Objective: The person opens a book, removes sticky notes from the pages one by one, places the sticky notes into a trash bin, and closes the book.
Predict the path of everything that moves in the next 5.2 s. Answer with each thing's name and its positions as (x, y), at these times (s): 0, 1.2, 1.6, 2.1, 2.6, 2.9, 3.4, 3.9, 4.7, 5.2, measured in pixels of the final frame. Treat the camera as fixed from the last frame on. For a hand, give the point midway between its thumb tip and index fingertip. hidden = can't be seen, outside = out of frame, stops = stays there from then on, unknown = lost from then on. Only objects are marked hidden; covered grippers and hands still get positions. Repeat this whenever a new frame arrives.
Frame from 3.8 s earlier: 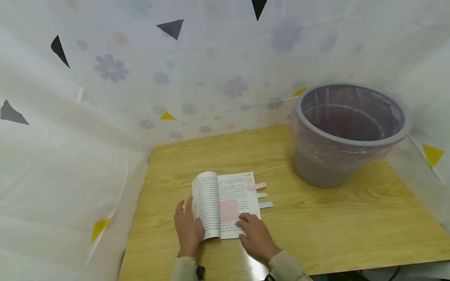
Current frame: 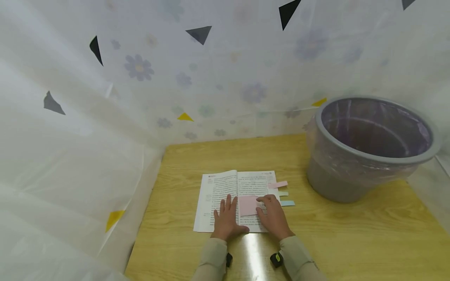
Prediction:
pink square sticky note: (248, 205) (248, 205) (248, 205) (249, 206) (249, 204) (250, 203) (251, 203) (253, 204) (258, 192) (287, 157)
right hand: (259, 204) (258, 200) (259, 198) (259, 197) (261, 196) (262, 196) (264, 195) (265, 195) (272, 183) (312, 155)

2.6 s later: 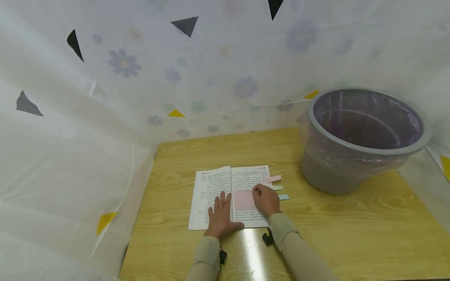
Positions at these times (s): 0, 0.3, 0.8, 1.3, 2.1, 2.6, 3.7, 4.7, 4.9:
pink square sticky note: (244, 200) (245, 199) (245, 199) (247, 200) (252, 188) (280, 153) (365, 131) (363, 143) (364, 143)
right hand: (256, 191) (257, 191) (259, 190) (259, 190) (266, 178) (305, 150) (400, 134) (397, 138) (398, 139)

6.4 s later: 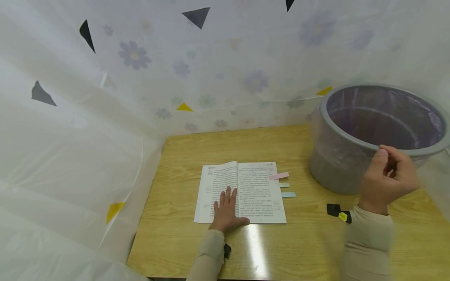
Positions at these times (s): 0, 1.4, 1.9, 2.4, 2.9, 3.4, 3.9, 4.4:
right hand: (386, 148) (299, 179) (294, 176) (289, 176) stops

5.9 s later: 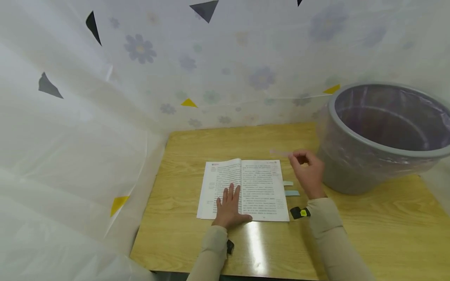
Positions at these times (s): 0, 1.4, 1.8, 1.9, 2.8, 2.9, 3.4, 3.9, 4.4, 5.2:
narrow pink sticky tab: (281, 153) (394, 136) (394, 137) (392, 138) hidden hidden hidden hidden hidden hidden
right hand: (296, 155) (417, 134) (414, 136) (414, 136) (353, 174) (340, 176) (308, 185) (296, 181) (286, 184) (285, 185)

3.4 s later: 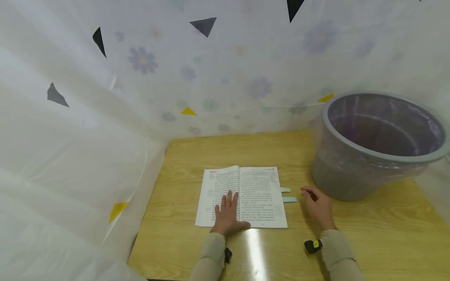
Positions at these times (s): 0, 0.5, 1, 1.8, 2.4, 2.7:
right hand: (304, 190) (293, 187) (284, 190) (283, 190) (278, 187) (264, 192)

